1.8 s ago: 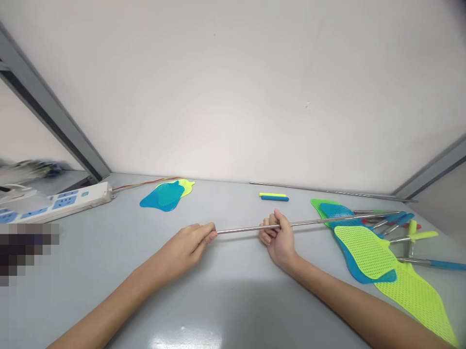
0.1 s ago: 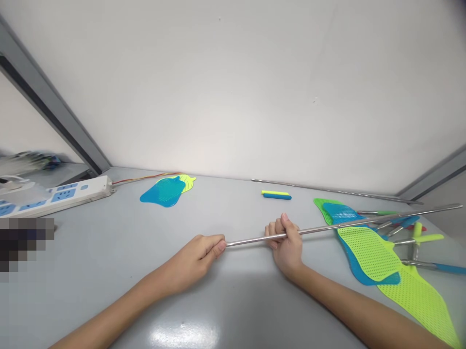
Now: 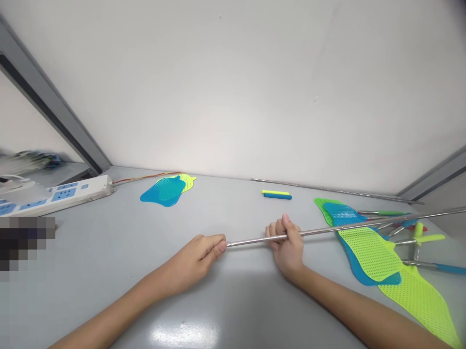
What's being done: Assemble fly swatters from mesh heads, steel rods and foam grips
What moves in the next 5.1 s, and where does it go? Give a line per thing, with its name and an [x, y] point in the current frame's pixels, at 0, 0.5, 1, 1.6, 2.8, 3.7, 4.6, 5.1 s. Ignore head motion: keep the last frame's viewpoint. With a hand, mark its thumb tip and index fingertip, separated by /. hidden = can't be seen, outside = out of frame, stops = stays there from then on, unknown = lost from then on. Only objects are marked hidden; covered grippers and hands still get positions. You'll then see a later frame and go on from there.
telescopic steel rod: [324, 230] [326, 237] [326, 235] [318, 238] [336, 262] [329, 240] [325, 247] [324, 236]
left hand: [227, 244]/[211, 259] [231, 247]/[215, 264] [237, 253]/[223, 273] [238, 248]/[222, 268] [231, 248]/[212, 261] [239, 252]/[223, 270] [223, 238]/[212, 255] [237, 261]/[221, 281]
right hand: [285, 216]/[288, 241] [286, 221]/[288, 248] [283, 223]/[285, 250] [273, 223]/[276, 249] [273, 237]/[278, 264] [261, 230]/[268, 255] [259, 226]/[267, 248] [254, 236]/[266, 262]

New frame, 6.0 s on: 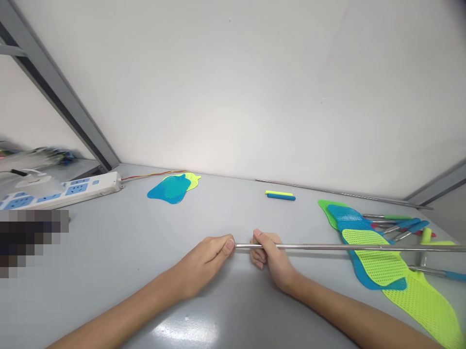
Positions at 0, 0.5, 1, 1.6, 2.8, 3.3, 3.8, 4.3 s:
telescopic steel rod: [329, 247] [331, 252] [331, 250] [335, 249] [335, 250] [335, 252] stops
left hand: [235, 242]/[228, 264] [230, 233]/[229, 258] [234, 235]/[228, 250] stops

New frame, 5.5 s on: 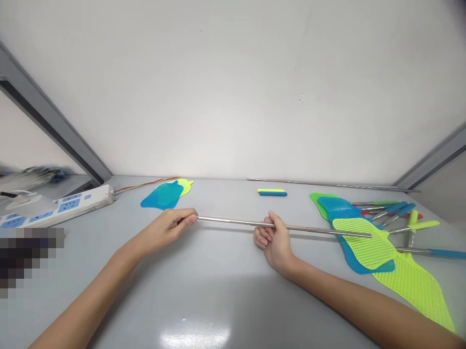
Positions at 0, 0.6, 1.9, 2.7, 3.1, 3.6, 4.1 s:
telescopic steel rod: [278, 227] [297, 230] [298, 234] [303, 241] [294, 231] [297, 228] [292, 223]
left hand: [196, 217]/[186, 229] [205, 228]/[189, 239] [211, 235]/[195, 253] [222, 248]/[204, 264] [224, 247]/[207, 267] [218, 236]/[208, 253] [216, 239]/[210, 252]
right hand: [270, 212]/[274, 235] [282, 214]/[283, 238] [282, 216]/[284, 241] [282, 223]/[283, 250] [277, 218]/[280, 244] [266, 217]/[272, 240] [262, 214]/[268, 237]

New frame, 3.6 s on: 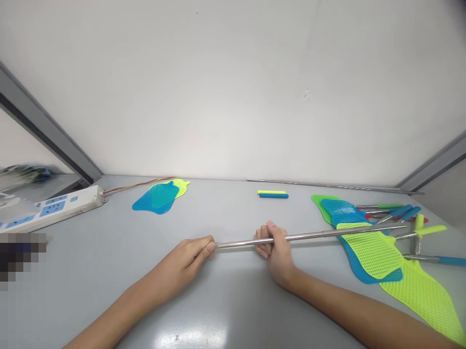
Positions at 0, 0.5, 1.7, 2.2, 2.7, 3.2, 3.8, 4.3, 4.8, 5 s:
telescopic steel rod: [302, 237] [296, 231] [307, 249] [310, 259] [296, 225] [293, 222] [296, 236] [313, 246] [298, 225] [294, 226]
left hand: [215, 245]/[205, 263] [214, 248]/[207, 261] [243, 298]/[220, 317] unknown
right hand: [268, 223]/[274, 249] [263, 220]/[269, 246] [275, 241]/[283, 269] [256, 265]/[263, 304] [279, 209]/[278, 235] [285, 202]/[294, 230] [284, 216]/[291, 248] [291, 227]/[298, 266] [279, 206]/[289, 236] [308, 185]/[314, 207]

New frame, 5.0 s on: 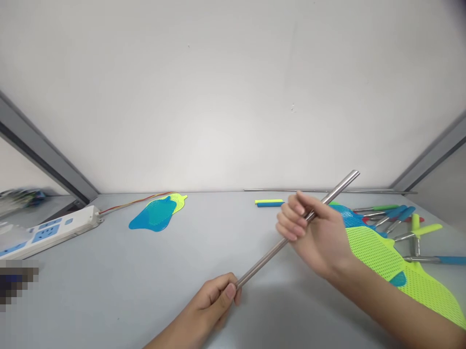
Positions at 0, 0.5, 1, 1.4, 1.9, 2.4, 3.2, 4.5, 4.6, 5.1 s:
telescopic steel rod: [291, 237] [294, 236] [289, 239] [287, 241] [281, 253] [281, 255] [274, 255] [273, 261] [273, 261] [268, 273]
left hand: [237, 282]/[238, 310] [240, 285]/[227, 314] [240, 283]/[222, 312] [237, 285]/[223, 314] [238, 288]/[231, 321] [238, 289]/[231, 322] [239, 287]/[233, 320] [240, 289]/[230, 321] [240, 289]/[230, 321] [242, 292]/[233, 324]
right hand: [301, 195]/[308, 216] [319, 177]/[332, 204] [312, 187]/[322, 209] [311, 191]/[321, 213] [300, 206]/[307, 231] [299, 210]/[306, 235] [286, 213]/[294, 233] [299, 209]/[308, 233] [297, 212]/[306, 235] [288, 224]/[295, 250]

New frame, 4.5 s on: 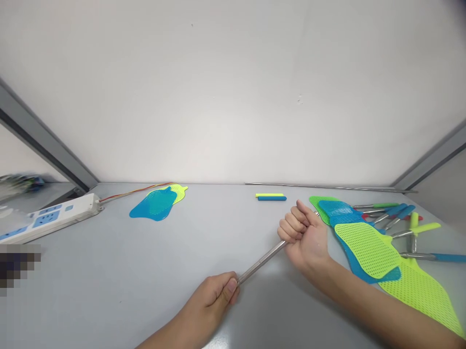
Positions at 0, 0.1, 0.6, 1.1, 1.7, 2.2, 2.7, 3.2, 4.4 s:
telescopic steel rod: [272, 252] [272, 253] [266, 263] [266, 270] [255, 272] [254, 269] [248, 270] [230, 289] [222, 283]
left hand: [238, 278]/[228, 307] [239, 278]/[229, 307] [240, 280]/[231, 310] [242, 281]/[232, 309] [237, 278]/[233, 312] [237, 275]/[242, 300] [242, 292]/[233, 308] [242, 279]/[236, 301] [235, 261]/[225, 289]
right hand: [300, 203]/[307, 227] [298, 205]/[305, 229] [288, 217]/[294, 242] [289, 224]/[296, 256] [276, 221]/[284, 248] [274, 218]/[282, 243] [268, 217]/[264, 241] [254, 233]/[246, 255] [247, 242]/[236, 247]

